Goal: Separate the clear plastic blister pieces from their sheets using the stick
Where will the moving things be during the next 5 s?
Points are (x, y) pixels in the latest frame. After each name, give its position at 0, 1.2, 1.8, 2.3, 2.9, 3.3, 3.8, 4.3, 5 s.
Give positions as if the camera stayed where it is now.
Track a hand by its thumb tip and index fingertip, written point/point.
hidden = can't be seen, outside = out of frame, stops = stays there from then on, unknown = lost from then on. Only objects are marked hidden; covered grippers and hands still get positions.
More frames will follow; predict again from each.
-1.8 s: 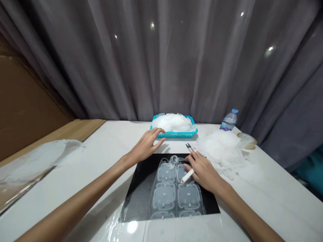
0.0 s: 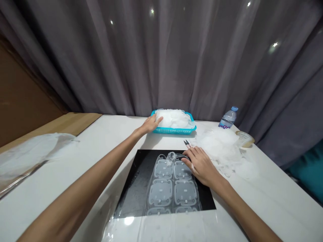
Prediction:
white stick: (193, 166) (207, 170) (203, 175) (201, 180) (201, 188) (206, 193) (205, 169) (198, 181) (198, 187)
clear plastic blister sheet: (173, 197) (169, 201) stops
clear plastic blister piece: (182, 170) (182, 170) (182, 170) (182, 170) (182, 170) (182, 170) (173, 165) (169, 168) (160, 161)
right hand: (182, 159)/(184, 156) (189, 173)/(188, 173) (185, 178)/(185, 178) (183, 179)/(184, 180) (185, 180)/(183, 180) (187, 167)/(184, 167) (184, 165)/(178, 163) (180, 169)/(178, 165) (184, 167)/(182, 172)

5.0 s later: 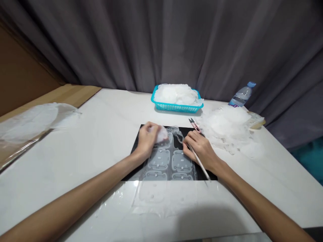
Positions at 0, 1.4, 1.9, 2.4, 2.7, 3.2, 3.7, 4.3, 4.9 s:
white stick: (199, 161) (206, 167) (211, 155) (209, 151) (209, 151) (213, 149) (214, 149) (203, 95) (195, 119)
clear plastic blister piece: (161, 135) (173, 151) (178, 153) (179, 150) (180, 150) (178, 149) (178, 147) (198, 86) hidden
left hand: (165, 126)/(163, 131) (177, 141)/(176, 145) (176, 142)/(177, 146) (180, 157)/(178, 146) (180, 155)/(178, 148) (179, 152)/(173, 148) (176, 146)/(173, 140) (163, 153)/(166, 139) (163, 156)/(166, 138)
right hand: (186, 143)/(184, 147) (184, 151)/(184, 151) (187, 144)/(187, 148) (186, 142)/(186, 147) (187, 142)/(187, 147) (188, 143)/(189, 150) (187, 143)/(189, 150) (198, 86)/(197, 93) (182, 110)/(178, 111)

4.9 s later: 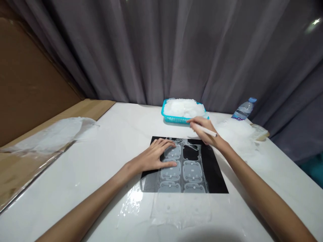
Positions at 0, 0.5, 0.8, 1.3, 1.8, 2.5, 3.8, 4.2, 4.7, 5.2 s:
white stick: (204, 130) (195, 163) (193, 162) (192, 164) (191, 169) (195, 173) (203, 155) (196, 161) (196, 168) (196, 169)
clear plastic blister piece: (173, 152) (173, 152) (173, 152) (173, 152) (173, 152) (171, 151) (166, 146) (166, 148) (166, 149) (165, 150)
left hand: (177, 165)/(178, 148) (174, 167)/(176, 148) (175, 167)/(177, 148) (175, 167)/(178, 149) (175, 167)/(178, 148) (174, 155)/(164, 159) (172, 148)/(171, 147) (172, 149)/(170, 147) (171, 149)/(169, 147) (173, 157)/(166, 146)
right hand: (192, 122)/(188, 122) (179, 161)/(179, 161) (177, 161)/(177, 162) (177, 161)/(177, 163) (177, 163)/(175, 163) (176, 159)/(172, 156) (185, 142)/(179, 144) (181, 148)/(178, 148) (175, 159)/(174, 160) (174, 160)/(176, 162)

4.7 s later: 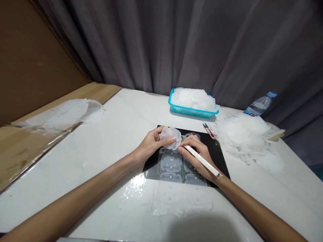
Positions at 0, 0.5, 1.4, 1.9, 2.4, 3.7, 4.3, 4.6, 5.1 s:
white stick: (201, 160) (202, 161) (200, 154) (201, 159) (203, 158) (209, 171) (205, 101) (215, 102) (222, 167)
clear plastic blister piece: (171, 138) (170, 139) (167, 146) (169, 150) (157, 138) (183, 150) (201, 95) hidden hidden
left hand: (177, 138)/(174, 136) (179, 146)/(171, 135) (175, 144)/(173, 147) (177, 147)/(173, 149) (163, 129)/(159, 133) (177, 152)/(179, 148) (175, 161)/(173, 139) (178, 155)/(172, 138) (193, 174)/(190, 148)
right hand: (180, 148)/(179, 149) (179, 150)/(181, 152) (185, 142)/(179, 139) (180, 148)/(180, 151) (187, 139)/(188, 144) (190, 148)/(187, 146) (201, 88)/(201, 93) (208, 91)/(204, 94) (199, 164)/(199, 165)

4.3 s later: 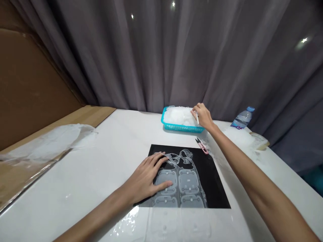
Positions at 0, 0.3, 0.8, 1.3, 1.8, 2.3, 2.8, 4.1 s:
white stick: (197, 118) (205, 120) (218, 186) (216, 187) (213, 188) (212, 195) (218, 204) (208, 183)
clear plastic blister sheet: (178, 195) (178, 195) (176, 195) (177, 188) stops
clear plastic blister piece: (188, 181) (188, 181) (188, 181) (188, 181) (188, 181) (188, 181) (188, 181) (184, 162)
left hand: (171, 183)/(169, 158) (174, 176)/(168, 158) (190, 197)/(186, 167) (184, 183)/(186, 166) (189, 194)/(190, 171) (190, 194)/(190, 169) (190, 193)/(186, 159) (190, 165)/(183, 163)
right hand: (192, 107)/(193, 111) (198, 111)/(195, 112) (195, 185)/(196, 185) (196, 185)/(194, 185) (194, 186)/(191, 187) (191, 186)/(187, 179) (191, 184)/(186, 180) (193, 166)/(189, 165)

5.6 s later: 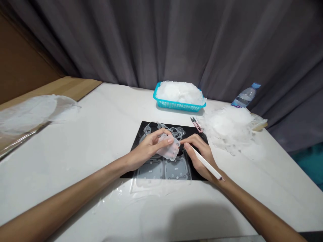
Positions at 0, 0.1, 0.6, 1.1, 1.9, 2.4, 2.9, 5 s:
white stick: (206, 163) (202, 164) (203, 173) (194, 120) (187, 88) (186, 137) (176, 155) (174, 168)
clear plastic blister sheet: (164, 163) (163, 166) (163, 166) (160, 162) (158, 159) (161, 158) (161, 161) (155, 162)
clear plastic blister piece: (169, 147) (168, 149) (169, 155) (171, 110) (178, 87) hidden hidden hidden
left hand: (176, 139)/(173, 141) (177, 140)/(174, 144) (177, 143)/(176, 145) (150, 161)/(155, 144) (148, 162)/(155, 141) (150, 160)/(157, 135) (148, 166)/(158, 141) (152, 153)/(144, 159)
right hand: (187, 145)/(179, 144) (187, 147)/(180, 142) (184, 154)/(178, 152) (180, 108)/(179, 112) (178, 82)/(180, 86) (168, 127)/(166, 125) (157, 156)/(156, 156) (157, 153)/(150, 146)

